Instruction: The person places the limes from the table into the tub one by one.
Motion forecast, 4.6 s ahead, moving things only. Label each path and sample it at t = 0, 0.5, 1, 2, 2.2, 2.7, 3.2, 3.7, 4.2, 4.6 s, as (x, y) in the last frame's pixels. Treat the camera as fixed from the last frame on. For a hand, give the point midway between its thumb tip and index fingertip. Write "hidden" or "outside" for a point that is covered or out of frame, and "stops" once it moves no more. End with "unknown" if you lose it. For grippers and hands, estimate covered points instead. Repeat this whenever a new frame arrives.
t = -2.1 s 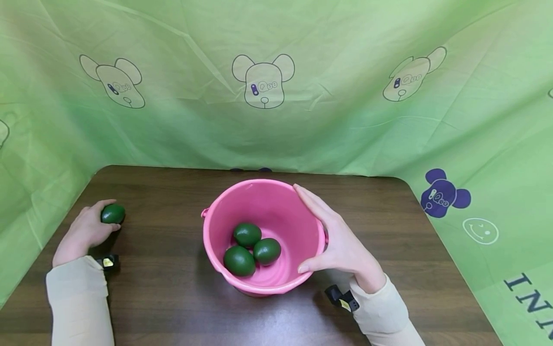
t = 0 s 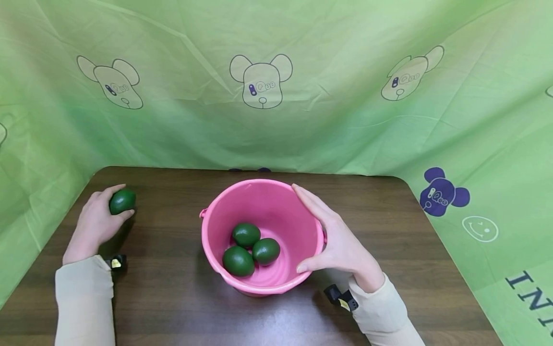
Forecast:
green lime: (122, 201) (126, 197) (129, 195) (130, 191) (131, 191) (131, 189) (134, 188) (138, 185) stops
left hand: (143, 197) (148, 192) (150, 188) (148, 187) (150, 187) (151, 186) (153, 185) (157, 182) stops

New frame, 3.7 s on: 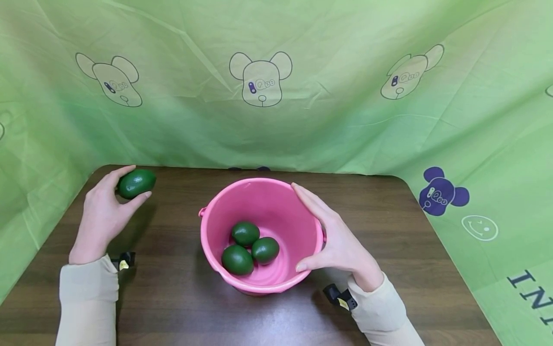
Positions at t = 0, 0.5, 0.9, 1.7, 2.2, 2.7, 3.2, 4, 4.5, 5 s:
green lime: (137, 184) (138, 181) (140, 181) (143, 179) (144, 180) (145, 180) (146, 180) (158, 182) (164, 184) (167, 185)
left hand: (156, 181) (158, 179) (159, 178) (162, 177) (163, 177) (165, 178) (165, 178) (177, 181) (184, 183) (188, 185)

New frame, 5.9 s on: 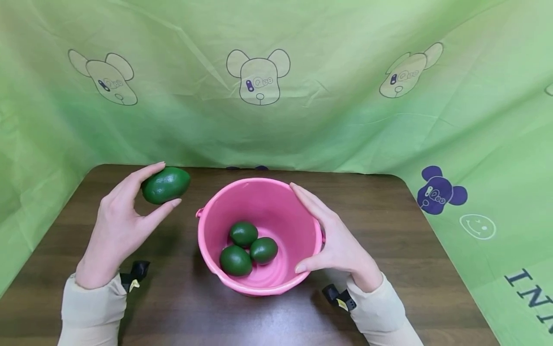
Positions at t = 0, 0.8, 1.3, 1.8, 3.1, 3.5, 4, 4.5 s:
green lime: (166, 185) (182, 182) (194, 182) (213, 189) (243, 208) (250, 215) (257, 223) (264, 230)
left hand: (186, 186) (204, 181) (215, 182) (234, 189) (265, 212) (271, 219) (279, 229) (285, 234)

